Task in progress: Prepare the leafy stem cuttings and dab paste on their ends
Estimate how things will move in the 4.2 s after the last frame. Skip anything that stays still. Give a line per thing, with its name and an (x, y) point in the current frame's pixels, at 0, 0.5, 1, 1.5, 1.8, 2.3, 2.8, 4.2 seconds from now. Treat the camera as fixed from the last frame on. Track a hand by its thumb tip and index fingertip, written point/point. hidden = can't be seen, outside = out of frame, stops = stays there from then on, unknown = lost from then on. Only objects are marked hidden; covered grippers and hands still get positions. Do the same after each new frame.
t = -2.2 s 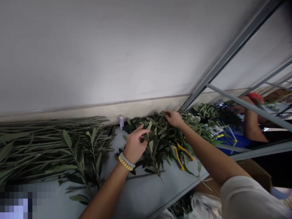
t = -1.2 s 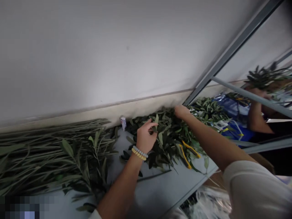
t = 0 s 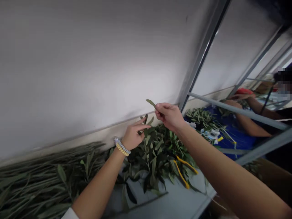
leafy stem cutting: (147, 143) (144, 127) (140, 125) (139, 133) (136, 134) (131, 133) (128, 134) (126, 132)
single narrow green leaf: (152, 103) (140, 100) (136, 95) (134, 97) (131, 97) (127, 95) (125, 96) (123, 105)
left hand: (144, 131)/(151, 126) (143, 117)/(151, 112) (139, 115)/(149, 111) (139, 120)/(151, 117) (139, 122)/(149, 117) (136, 122)/(146, 118) (134, 123)/(143, 118) (132, 125)/(141, 125)
right hand: (155, 105)/(156, 109) (147, 101)/(145, 103) (145, 96)/(142, 99) (145, 100)/(142, 104) (144, 100)/(140, 104) (139, 99)/(137, 102) (137, 99)/(135, 103) (138, 110)/(133, 113)

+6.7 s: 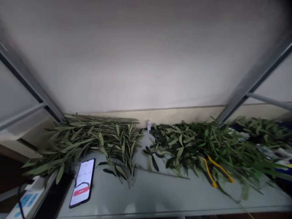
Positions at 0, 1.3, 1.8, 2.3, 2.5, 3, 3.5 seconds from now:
slender leafy stem cutting: (130, 149) (130, 149) (130, 149) (130, 149) (130, 149) (131, 143) (158, 146)

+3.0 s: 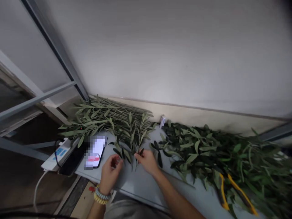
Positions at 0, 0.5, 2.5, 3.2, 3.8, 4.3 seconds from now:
slender leafy stem cutting: (141, 135) (168, 146) (165, 136) (137, 133) (137, 130) (139, 130)
broad-leaved stem cutting: hidden hidden (62, 140) (119, 133) (122, 126) (125, 125)
left hand: (122, 160)/(120, 157) (135, 139)/(132, 136) (76, 148)/(69, 154) (122, 142)/(121, 144) (126, 134)/(120, 129) (129, 141)/(121, 129)
right hand: (136, 154)/(138, 159) (161, 170)/(162, 178) (154, 159)/(153, 165) (133, 153)/(131, 155) (132, 154)/(133, 144) (155, 167)/(159, 156)

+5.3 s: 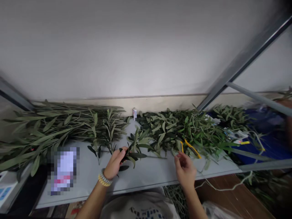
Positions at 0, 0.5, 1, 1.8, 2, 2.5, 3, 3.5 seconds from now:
broad-leaved stem cutting: (133, 147) (136, 146) (135, 143) (133, 145) (138, 147) (134, 135) (136, 127) (132, 136)
small green leaf tip: hidden hidden hidden hidden hidden hidden (204, 129) (191, 143)
left hand: (125, 149)/(130, 151) (125, 153)/(125, 157) (127, 150)/(124, 150) (127, 155)/(123, 156) (133, 156)/(129, 159) (131, 145)/(130, 145) (145, 135)/(139, 127) (191, 135)/(188, 133)
right hand: (176, 157)/(177, 153) (179, 132)/(180, 128) (169, 126)/(169, 122) (200, 125)/(198, 122) (221, 127)/(220, 124) (193, 126)/(193, 125) (205, 129)/(203, 128) (193, 147)/(190, 145)

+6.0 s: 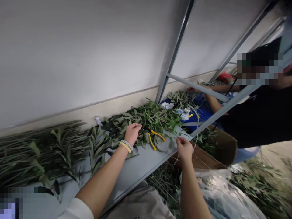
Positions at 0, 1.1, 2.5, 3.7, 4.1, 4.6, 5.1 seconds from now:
broad-leaved stem cutting: (95, 150) (95, 150) (95, 150) (95, 150) (96, 145) (102, 153) (70, 186)
small green leaf tip: (176, 135) (178, 141) (167, 164) (132, 176) (130, 172) (129, 167) (76, 155)
left hand: (142, 127)/(142, 129) (177, 137)/(175, 137) (157, 169)/(158, 173) (77, 199)/(82, 196) (93, 161)/(93, 162) (91, 176)/(93, 177) outside/(59, 216)
right hand: (178, 139)/(178, 139) (179, 139)/(182, 142) (171, 161)/(174, 162) (129, 188)/(136, 196) (129, 180)/(136, 188) (127, 177)/(132, 183) (80, 151)/(84, 151)

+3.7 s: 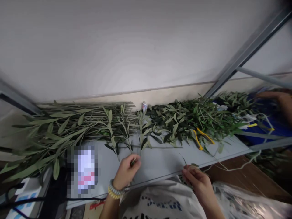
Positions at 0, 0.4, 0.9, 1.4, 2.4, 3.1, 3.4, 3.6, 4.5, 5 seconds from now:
broad-leaved stem cutting: (142, 129) (143, 126) (156, 132) (141, 149) (138, 158) (122, 152) (128, 147) (141, 139) (162, 130) (166, 128)
small green leaf tip: (184, 162) (182, 158) (185, 153) (156, 126) (158, 139) hidden hidden hidden hidden hidden
white paste tube: (145, 108) (145, 108) (145, 108) (145, 108) (145, 108) (144, 108) (147, 106) (167, 114) (180, 117) (193, 119)
left hand: (140, 161)/(141, 160) (142, 137)/(141, 138) (151, 147)/(152, 149) (131, 168)/(133, 166) (139, 177)/(138, 180) (127, 169)/(125, 175) (133, 158)/(130, 165) (141, 148)/(138, 154) (163, 143)/(159, 148) (143, 118)/(141, 120)
right hand: (182, 170)/(187, 179) (182, 164)/(188, 173) (184, 160)/(187, 167) (162, 123)/(161, 125) (161, 136)/(162, 140) (148, 112)/(144, 109) (151, 110)/(144, 107) (171, 116)/(164, 108) (178, 118)/(181, 112) (190, 117)/(195, 111)

